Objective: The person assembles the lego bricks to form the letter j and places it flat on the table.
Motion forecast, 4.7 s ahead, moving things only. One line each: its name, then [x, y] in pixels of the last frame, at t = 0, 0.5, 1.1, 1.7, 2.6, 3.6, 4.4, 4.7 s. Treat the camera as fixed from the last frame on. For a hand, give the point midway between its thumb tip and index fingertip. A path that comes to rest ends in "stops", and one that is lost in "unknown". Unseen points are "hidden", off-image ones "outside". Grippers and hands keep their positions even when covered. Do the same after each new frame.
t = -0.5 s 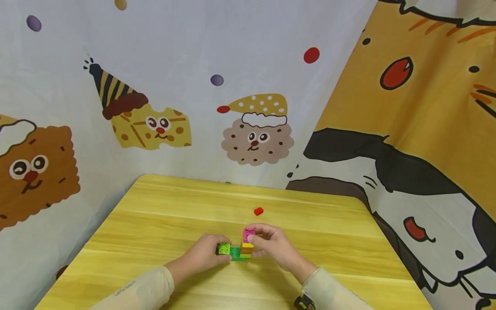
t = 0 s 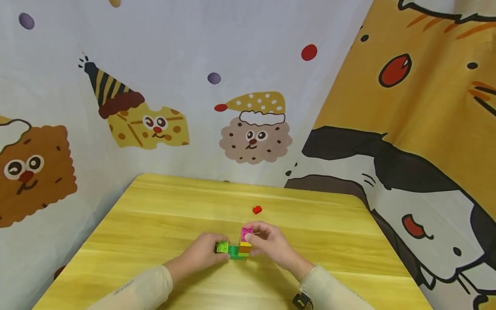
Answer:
pink lego brick: [246, 234] [248, 232] [256, 227] [247, 237] [248, 245] [246, 231] stops
left hand: [230, 253] [231, 253] [232, 258] stops
right hand: [246, 234] [247, 234] [255, 228] [247, 240] [248, 249] [244, 235] [263, 210] [258, 207]

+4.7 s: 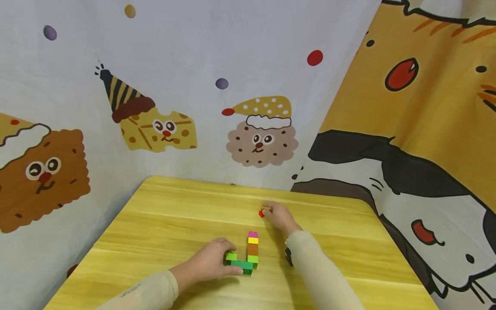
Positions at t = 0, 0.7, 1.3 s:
small red lego brick: [262, 214] [253, 225] [253, 225]
right hand: [264, 210] [254, 224] [253, 224]

